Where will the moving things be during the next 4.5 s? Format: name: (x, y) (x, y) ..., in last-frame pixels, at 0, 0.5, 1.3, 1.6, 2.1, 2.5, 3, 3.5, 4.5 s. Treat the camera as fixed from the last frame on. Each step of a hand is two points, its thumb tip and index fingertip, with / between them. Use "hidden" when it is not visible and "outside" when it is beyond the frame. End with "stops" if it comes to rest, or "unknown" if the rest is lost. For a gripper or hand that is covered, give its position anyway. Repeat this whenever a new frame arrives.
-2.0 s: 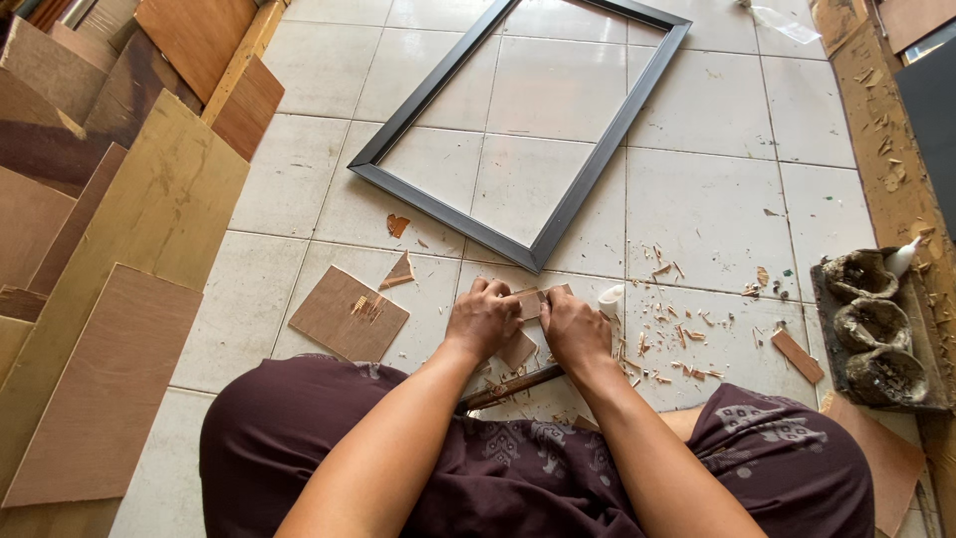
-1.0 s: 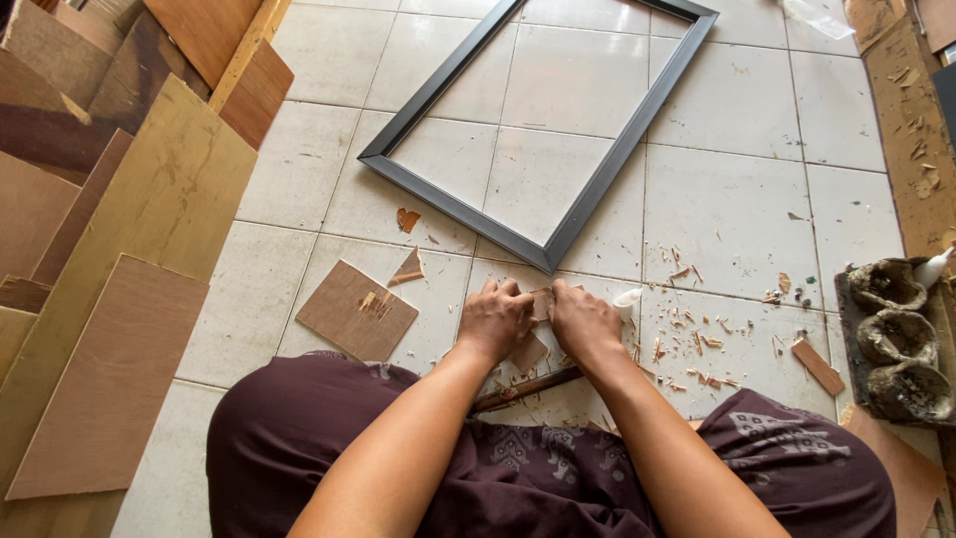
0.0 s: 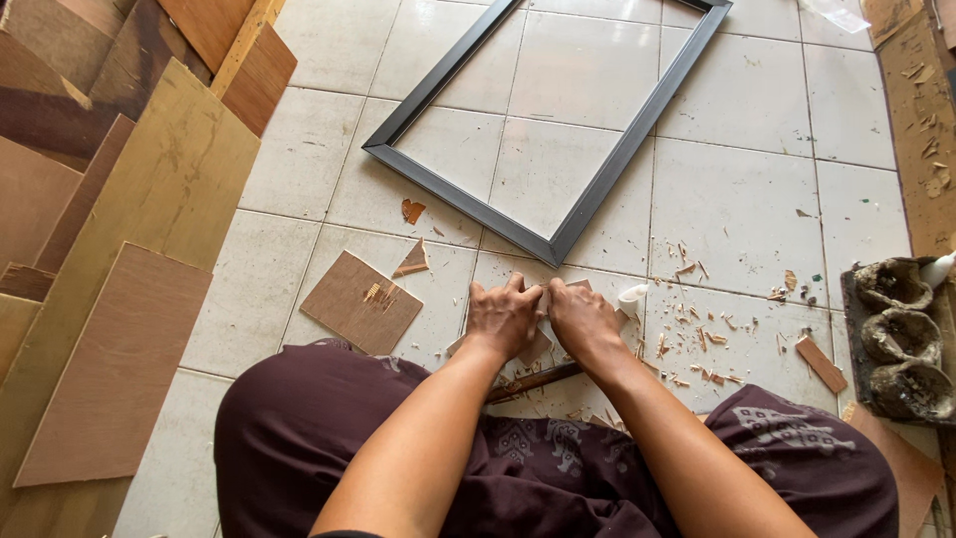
small plywood piece: (542, 300) (534, 307) (510, 285) (505, 267) (553, 325) (539, 303) (530, 302) stops
metal cutter blade: hidden (561, 333) (572, 356) (570, 339) (586, 300) (567, 299) hidden hidden hidden
left hand: (533, 315)/(533, 305) (526, 327)/(523, 284) (508, 282)/(506, 271) (498, 270)/(493, 261) (550, 321)/(556, 311) (523, 307)/(530, 280) (525, 311)/(522, 315) stops
right hand: (553, 298)/(557, 310) (563, 343)/(575, 343) (559, 306)/(560, 304) (563, 355)/(575, 340) (577, 308)/(583, 310) (565, 311)/(566, 314) (537, 294)/(544, 297) stops

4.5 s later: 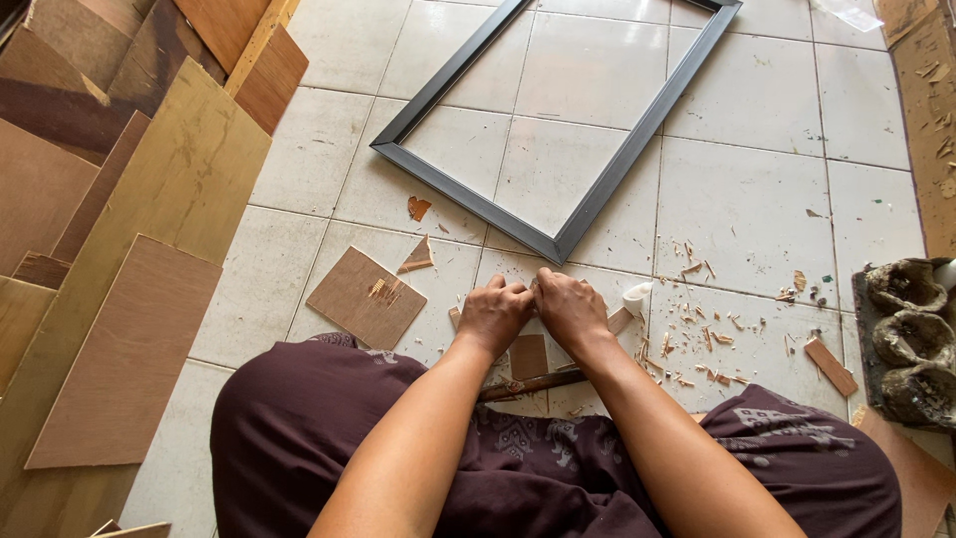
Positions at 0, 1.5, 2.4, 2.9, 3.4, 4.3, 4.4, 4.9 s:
small plywood piece: (533, 297) (561, 300) (552, 301) (552, 300) (552, 301) (552, 302) (557, 302) (559, 309)
metal cutter blade: hidden hidden (554, 291) hidden hidden hidden hidden (577, 340)
left hand: (534, 306)/(526, 308) (551, 297)/(559, 285) (545, 311)/(542, 314) (550, 312)/(543, 315) (549, 310)/(539, 316) (550, 311)/(539, 310) (550, 313)/(539, 310) (548, 317)/(550, 302)
right hand: (538, 286)/(546, 294) (579, 311)/(578, 317) (555, 297)/(562, 302) (555, 293)/(562, 299) (555, 295)/(563, 301) (562, 305)/(561, 317) (565, 316)/(565, 324) (578, 353)/(582, 353)

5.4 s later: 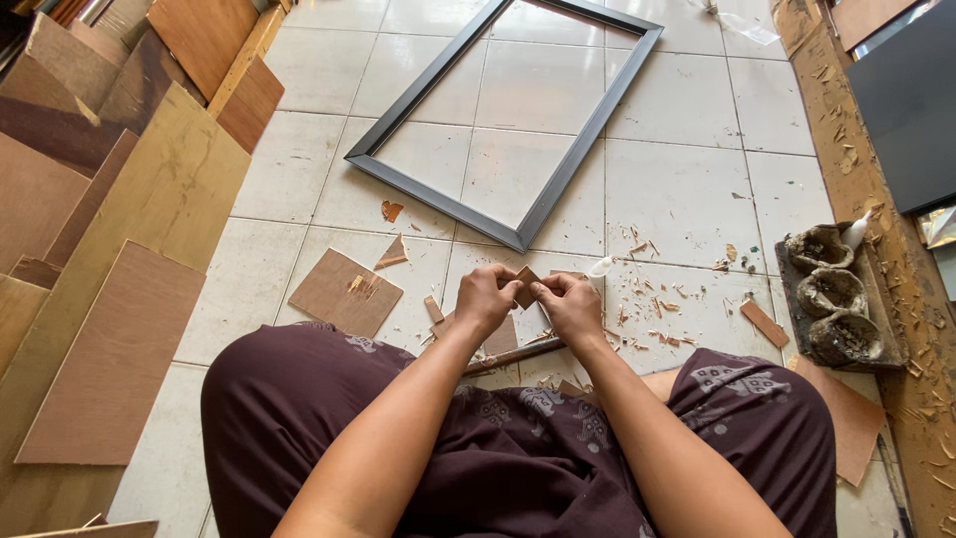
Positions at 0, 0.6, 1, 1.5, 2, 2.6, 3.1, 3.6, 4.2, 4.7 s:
small plywood piece: (524, 287) (488, 276) (502, 285) (508, 292) (513, 293) (502, 290) stops
metal cutter blade: (540, 312) (538, 309) (538, 308) (524, 298) (525, 301) (524, 290) (517, 295) stops
left hand: (517, 282)/(519, 281) (486, 272)/(481, 271) (502, 289)/(498, 285) (506, 297)/(503, 291) (515, 303)/(514, 299) (498, 287)/(503, 294) (494, 285)/(508, 300) stops
right hand: (530, 286)/(535, 283) (522, 304)/(520, 294) (549, 323)/(552, 309) (538, 314)/(527, 301) (535, 312)/(528, 302) (539, 304)/(528, 290) (535, 303)/(521, 304) stops

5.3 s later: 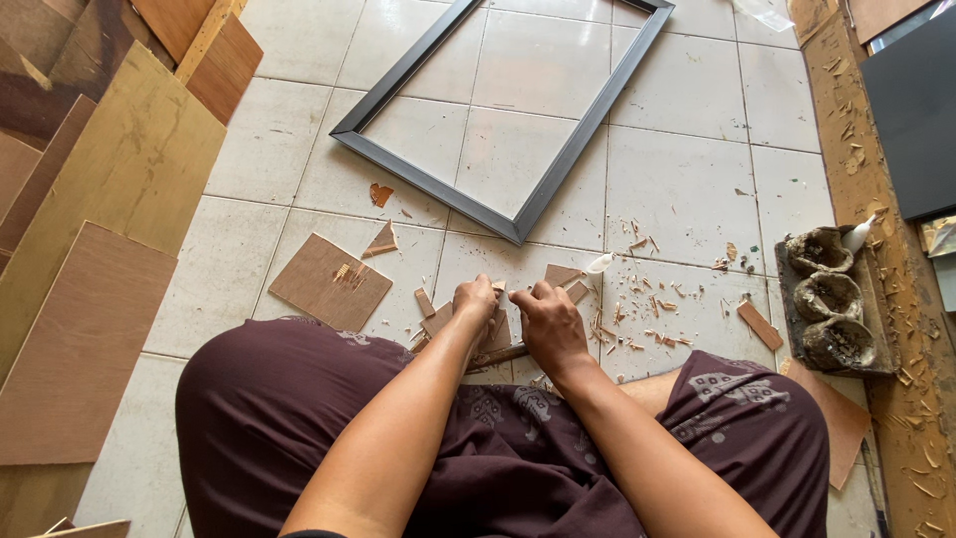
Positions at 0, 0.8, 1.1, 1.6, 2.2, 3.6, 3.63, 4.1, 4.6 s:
metal cutter blade: (508, 293) (533, 274) (525, 278) (532, 289) (517, 283) stops
left hand: (488, 281)/(503, 298) (501, 271)/(506, 280) (514, 282)/(509, 280) (499, 281)/(502, 290) stops
right hand: (523, 303)/(512, 304) (538, 287)/(535, 274) (532, 292)/(523, 280) (543, 307)/(536, 297) (537, 295)/(522, 294) (530, 303)/(518, 293) stops

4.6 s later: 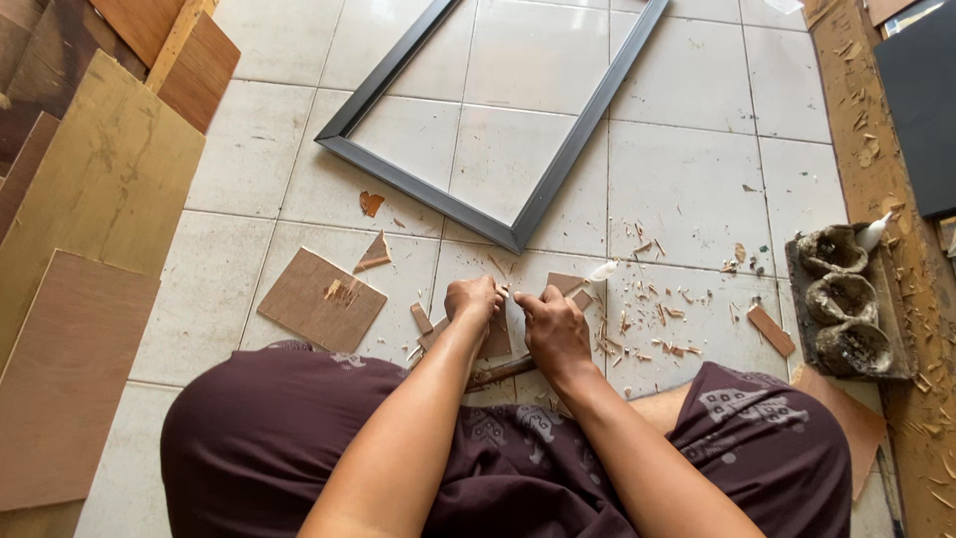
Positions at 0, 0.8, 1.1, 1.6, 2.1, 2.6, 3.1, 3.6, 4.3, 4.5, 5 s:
black picture frame: (502, 69) (502, 69) (501, 66) (512, 100) stops
small plywood piece: (500, 291) (533, 285) (541, 276) (553, 269) (540, 275) (540, 272) (547, 273) (536, 278) (514, 269) (496, 256) (496, 253)
metal cutter blade: (511, 294) (548, 326) stops
small white glue bottle: (600, 273) (600, 273) (600, 273) (600, 273) (600, 273) (600, 273) (605, 274) (580, 271) (558, 283) stops
left hand: (496, 288)/(504, 298) (536, 267)/(528, 288) (500, 267)/(509, 229) (534, 335)/(541, 289) (502, 330)/(503, 308) (509, 331)/(536, 285) (525, 342)/(543, 283) (506, 331)/(522, 277) (502, 323)/(502, 264) (501, 312)/(484, 257) (510, 320)/(503, 263)
right hand: (530, 310)/(514, 302) (542, 265)/(534, 274) (546, 275)/(551, 274) (556, 268)/(562, 269) (543, 272)/(569, 281) (563, 284)/(567, 295) (590, 293)/(617, 257) (558, 272)/(570, 278) (545, 287)/(551, 290) stops

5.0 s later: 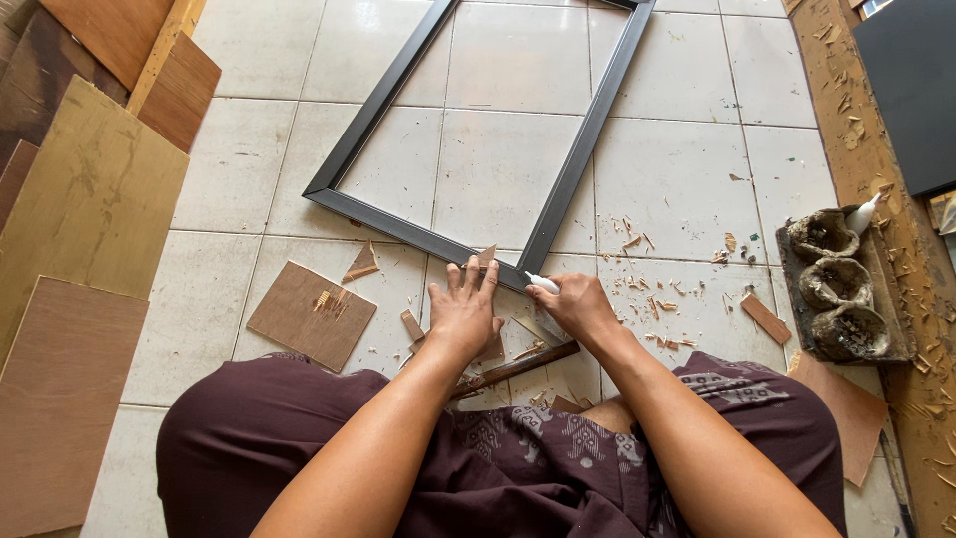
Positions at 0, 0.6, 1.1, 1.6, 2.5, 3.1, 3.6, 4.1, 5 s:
small plywood piece: (484, 257) (484, 256) (482, 256) (478, 257) (478, 256) (475, 267) (491, 264) (519, 276) (524, 275)
small white glue bottle: (544, 284) (546, 292) (547, 278) (532, 291) (522, 289) (572, 265) (592, 266) stops
left hand: (501, 324)/(492, 267) (500, 323)/(492, 265) (499, 322)/(490, 264) (499, 315)/(486, 264) (497, 313)/(488, 264) (465, 280)/(472, 273) (489, 271)/(490, 266) (506, 271)/(509, 267) (455, 287)/(469, 252)
right hand: (534, 287)/(539, 293) (539, 296)/(546, 301) (537, 285)/(546, 294) (524, 294)/(539, 308) (516, 295)/(531, 304) (568, 265)/(565, 278) (583, 273)/(594, 258) (518, 292)/(532, 258) (525, 288)/(542, 262)

